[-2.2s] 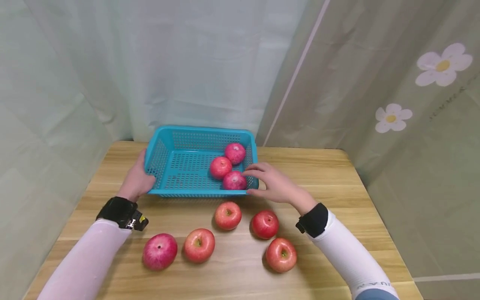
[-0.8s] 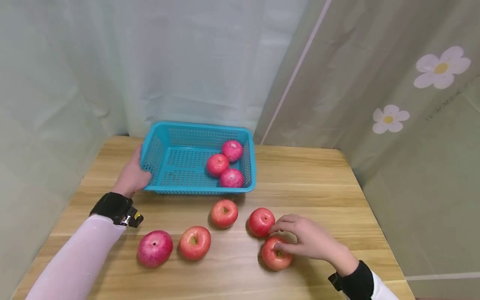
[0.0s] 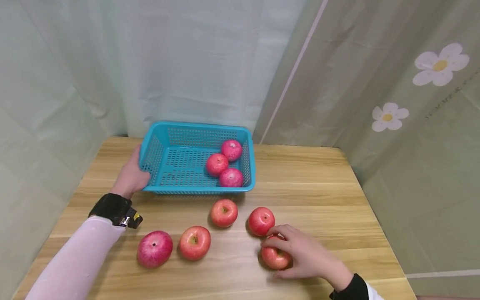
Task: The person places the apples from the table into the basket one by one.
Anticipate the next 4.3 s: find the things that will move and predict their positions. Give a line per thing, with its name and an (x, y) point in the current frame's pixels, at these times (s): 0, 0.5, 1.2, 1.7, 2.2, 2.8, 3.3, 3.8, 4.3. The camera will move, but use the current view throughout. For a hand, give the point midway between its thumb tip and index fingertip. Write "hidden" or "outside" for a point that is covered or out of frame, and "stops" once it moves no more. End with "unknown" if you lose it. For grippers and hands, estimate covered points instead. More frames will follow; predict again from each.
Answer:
red-orange apple: (276, 253) (275, 257) (276, 257) (276, 258) (277, 256) (271, 244) (257, 215) (248, 183) (226, 156)
right hand: (260, 264) (253, 268) (255, 268) (255, 268) (258, 266) (251, 252) (236, 224) (226, 191) (208, 163)

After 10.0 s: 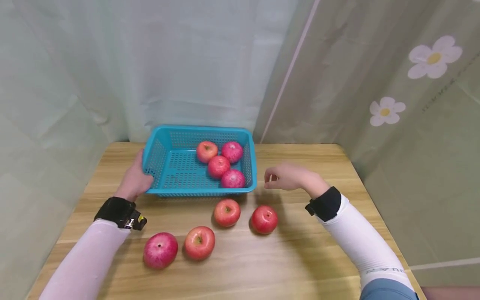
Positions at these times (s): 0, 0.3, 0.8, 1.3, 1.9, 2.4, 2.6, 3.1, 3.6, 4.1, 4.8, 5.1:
deep red apple: (264, 219) (264, 219) (264, 219) (264, 219) (263, 220) (261, 221) (260, 221) (259, 220) (259, 220) (255, 223) (236, 212) (219, 191)

